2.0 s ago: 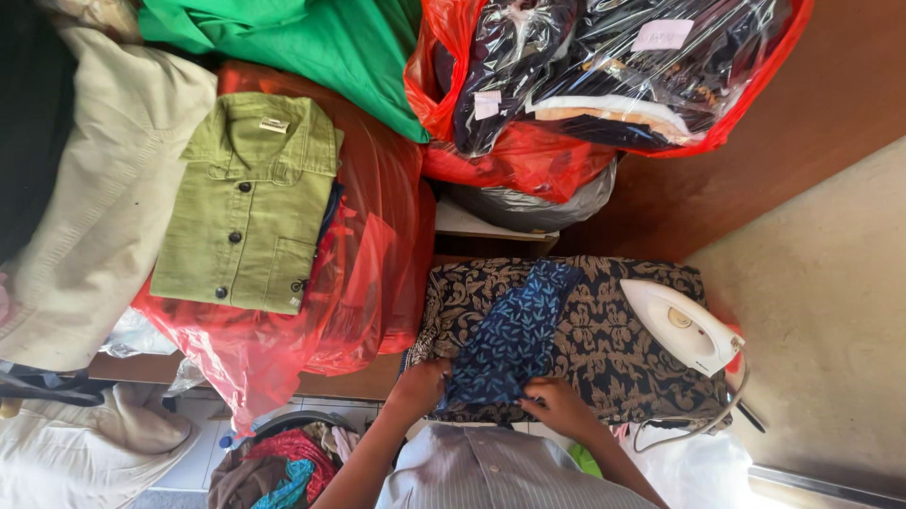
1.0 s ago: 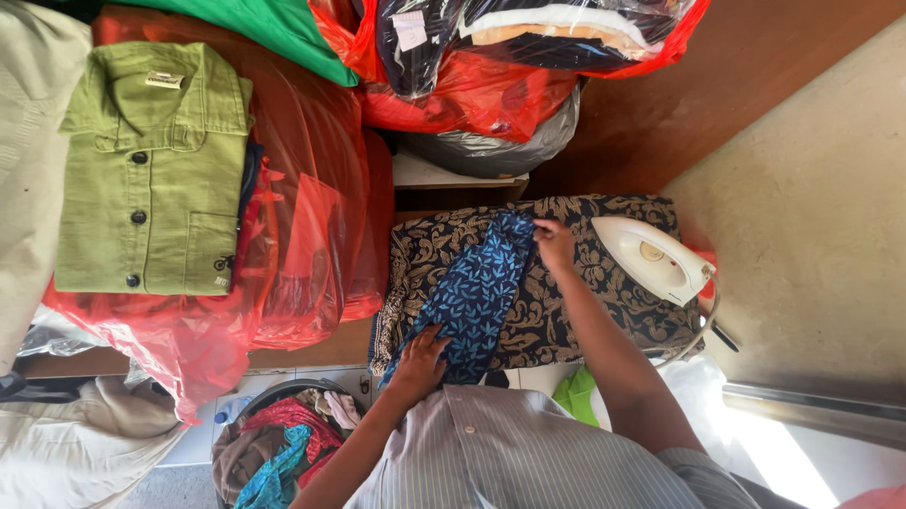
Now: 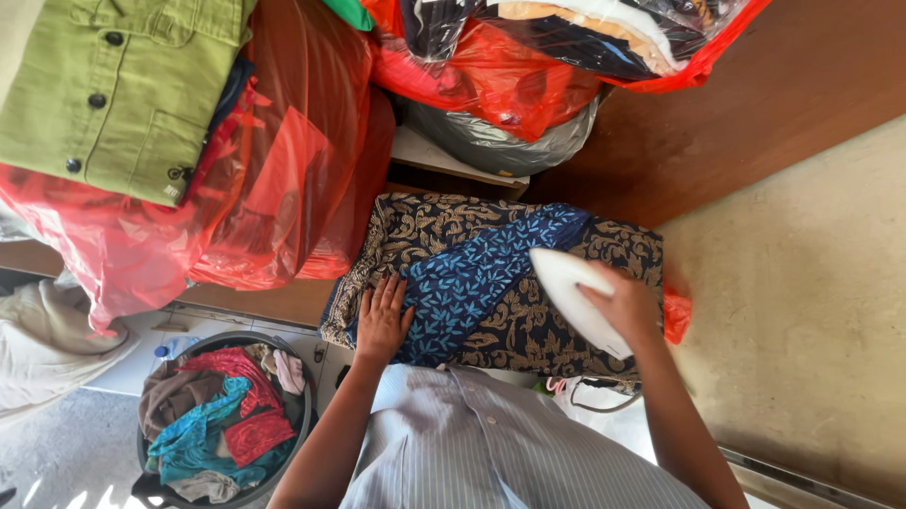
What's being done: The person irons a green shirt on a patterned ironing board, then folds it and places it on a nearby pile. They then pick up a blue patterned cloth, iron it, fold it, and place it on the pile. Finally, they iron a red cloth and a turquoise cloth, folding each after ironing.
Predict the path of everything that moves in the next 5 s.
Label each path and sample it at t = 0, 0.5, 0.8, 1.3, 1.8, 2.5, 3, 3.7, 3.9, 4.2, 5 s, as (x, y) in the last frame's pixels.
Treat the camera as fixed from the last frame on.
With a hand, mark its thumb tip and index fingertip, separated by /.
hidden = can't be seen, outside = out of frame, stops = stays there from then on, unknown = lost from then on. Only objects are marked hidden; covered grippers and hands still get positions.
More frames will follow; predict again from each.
blue leaf-patterned cloth: (474, 283) (455, 295) (457, 269) (453, 279) (454, 256) (472, 267) (462, 279) (466, 278) (472, 260) (445, 292) (424, 294)
white electric iron: (583, 300) (501, 258) (473, 296) (508, 248) (474, 288) (455, 317) (523, 270) (542, 252) (473, 303) (488, 276) (471, 281)
left hand: (413, 307)/(400, 278) (412, 308)/(393, 275) (389, 295)/(388, 268) (387, 294)/(386, 270) (380, 291)/(380, 267) (384, 293)/(383, 270) (385, 296)/(383, 271) (388, 297)/(385, 272) (387, 293)/(380, 279) (386, 294)/(379, 282) (354, 303)/(362, 285)
right hand: (579, 287)/(592, 261) (489, 248)/(493, 229) (463, 303)/(458, 280) (492, 236)/(504, 219) (462, 291)/(468, 266) (438, 323)/(442, 296) (505, 263)/(517, 245) (521, 237)/(532, 224) (459, 307)/(457, 285) (471, 272)/(478, 251) (457, 277)/(466, 256)

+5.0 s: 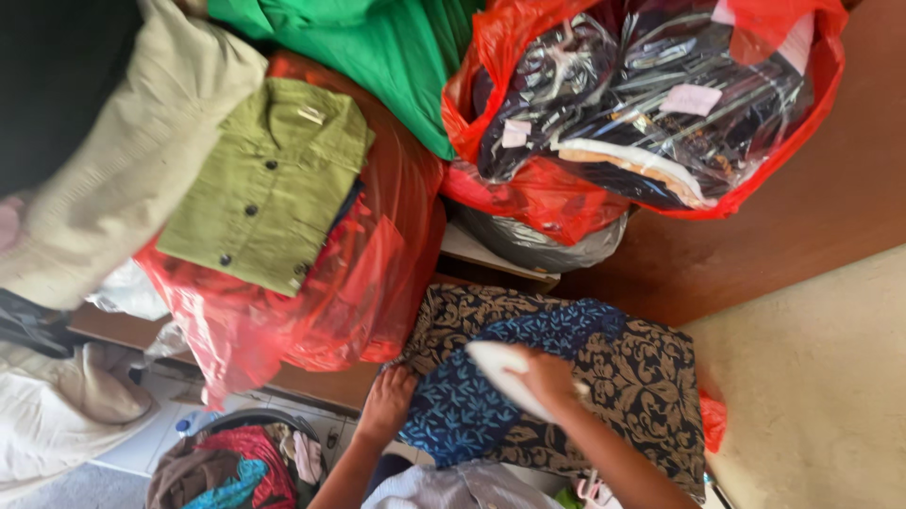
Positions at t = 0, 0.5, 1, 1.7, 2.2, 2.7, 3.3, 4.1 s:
blue leaf-patterned cloth: (474, 389) (497, 338) (491, 366) stops
white electric iron: (521, 378) (481, 380) (538, 363) (532, 360) (464, 412) (475, 395) (552, 356) (576, 355)
left hand: (403, 394)/(412, 376) (393, 387)/(395, 373) (388, 398)/(388, 381) (381, 396)/(382, 385) (379, 399)/(380, 388) (384, 392)/(386, 380) (394, 389)/(397, 379) (389, 401)/(391, 390)
right hand: (504, 371)/(511, 350) (469, 378)/(475, 356) (524, 341)/(545, 329) (519, 341)/(538, 330) (451, 412)/(467, 385) (463, 391)/(472, 368) (540, 336)/(560, 326) (561, 336)/(580, 327)

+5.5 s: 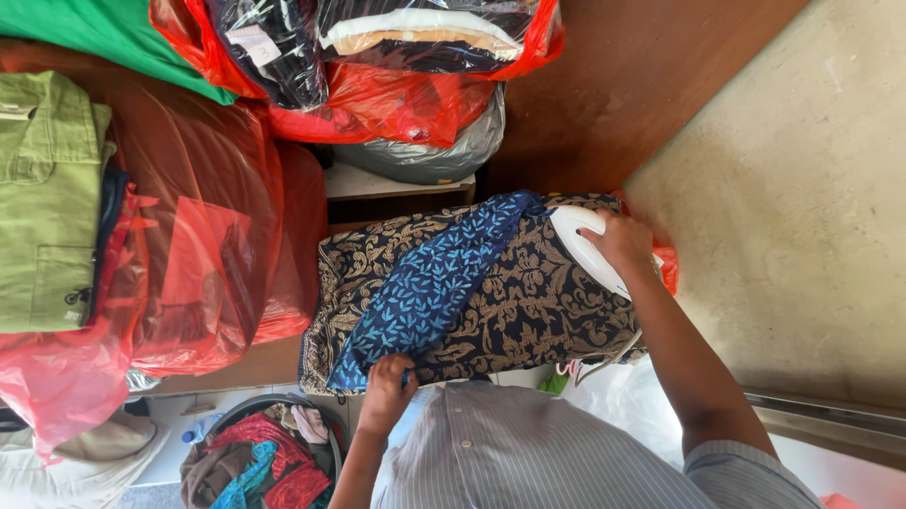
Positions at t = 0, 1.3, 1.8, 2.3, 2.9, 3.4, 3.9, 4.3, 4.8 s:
blue leaf-patterned cloth: (432, 290) (412, 301) (416, 298) (426, 299) (414, 304) (473, 275) (470, 262) (455, 305) (422, 315)
white electric iron: (597, 250) (478, 261) (499, 258) (594, 246) stops
left hand: (411, 373)/(408, 364) (387, 324)/(358, 293) (386, 323)/(358, 293) (390, 329)/(362, 298) (393, 373)/(388, 355) (355, 318)/(352, 311) (342, 325)/(340, 318) (358, 369)/(362, 357) (362, 354)/(355, 343)
right hand: (582, 233)/(599, 216) (465, 265)/(464, 241) (483, 253)/(492, 229) (577, 236)/(594, 195) (489, 285)/(491, 280) (610, 239)/(616, 237) (651, 279)/(652, 263) (568, 284)/(583, 258) (472, 324)/(466, 311)

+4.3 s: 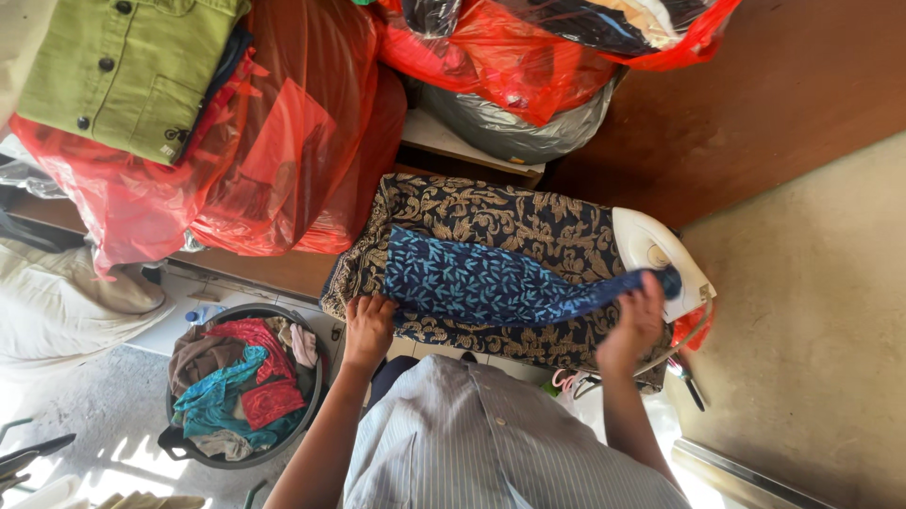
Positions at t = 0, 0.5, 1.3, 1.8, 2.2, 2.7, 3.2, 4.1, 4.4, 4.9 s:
blue leaf-patterned cloth: (495, 286) (451, 282) (460, 271) (469, 276) (478, 282) (479, 281) (481, 279) (480, 266) (463, 264) (417, 263)
white electric iron: (661, 260) (661, 260) (661, 260) (661, 260) (661, 260) (661, 260) (661, 260) (555, 276) (521, 261) (474, 256)
left hand: (388, 315)/(395, 305) (396, 302)/(392, 289) (393, 277)/(397, 259) (393, 279)/(395, 268) (400, 270)/(393, 259) (403, 268)/(402, 265) (396, 255)/(394, 251) (403, 271)/(400, 263) (401, 271)/(399, 260) (409, 248)/(410, 230)
right hand: (621, 296)/(645, 275) (510, 307)/(507, 293) (519, 305)/(521, 292) (539, 321)/(541, 306) (546, 281)/(548, 269) (564, 265)/(563, 259) (541, 311)/(534, 306) (548, 289)/(560, 269) (507, 268)/(530, 251) (464, 272)/(482, 249)

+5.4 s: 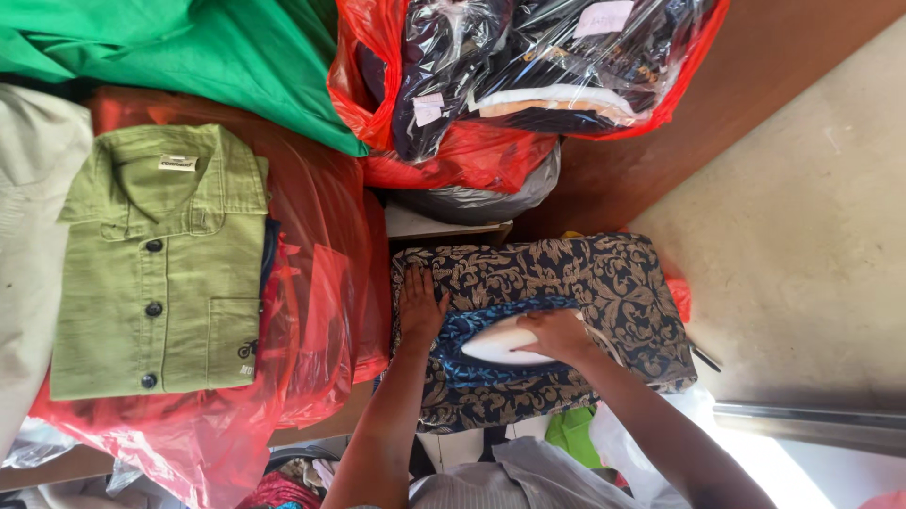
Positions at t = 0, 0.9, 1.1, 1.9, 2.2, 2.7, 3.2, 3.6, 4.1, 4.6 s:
blue leaf-patterned cloth: (474, 328) (474, 328) (474, 328) (523, 319) (538, 316) (531, 328) (513, 325) (464, 327) (463, 334) (475, 337)
white electric iron: (524, 339) (527, 336) (509, 311) (571, 310) (604, 286) (634, 283) (630, 277) (630, 277) (630, 277) (622, 276)
left hand: (448, 292)/(425, 268) (452, 350)/(437, 316) (451, 349)/(434, 318) (448, 351)/(430, 319) (448, 352)/(431, 320) (453, 358)/(438, 324) (457, 369)/(447, 339) (415, 343)/(418, 333) (455, 332)/(446, 309) (447, 380)/(436, 351)
right hand: (514, 354)/(521, 326) (518, 358)/(520, 325) (501, 325)/(506, 297) (563, 317)/(569, 295) (594, 283)/(614, 270) (615, 288)/(628, 270) (574, 307)/(582, 300) (448, 352)/(443, 337) (462, 345)/(462, 312) (591, 285)/(605, 257)

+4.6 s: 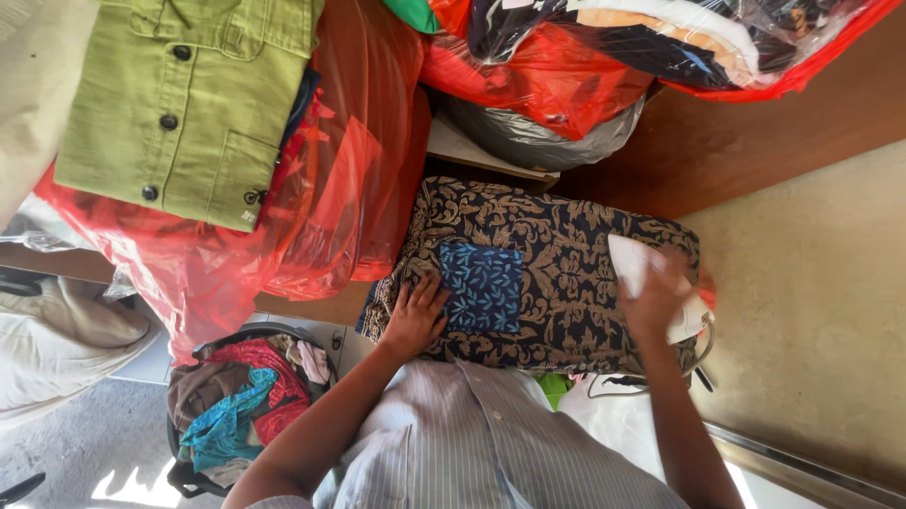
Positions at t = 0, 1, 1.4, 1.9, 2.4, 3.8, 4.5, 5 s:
blue leaf-patterned cloth: (481, 288) (481, 288) (481, 288) (481, 288) (481, 288) (179, 8) (110, 112) (173, 125)
white electric iron: (655, 284) (511, 305) (515, 263) (560, 310) (675, 264) (547, 318) stops
left hand: (446, 321)/(445, 291) (448, 333)/(438, 314) (455, 337)/(446, 311) (458, 335)/(445, 312) (466, 314)/(445, 305) (4, 62)/outside (34, 86)/outside (161, 96)/(112, 19)
right hand: (622, 280)/(648, 257) (502, 320)/(486, 291) (498, 257)/(517, 242) (550, 313)/(554, 291) (620, 258)/(637, 238) (306, 159)/(294, 116) (151, 144)/(139, 90) (168, 176)/(177, 81)

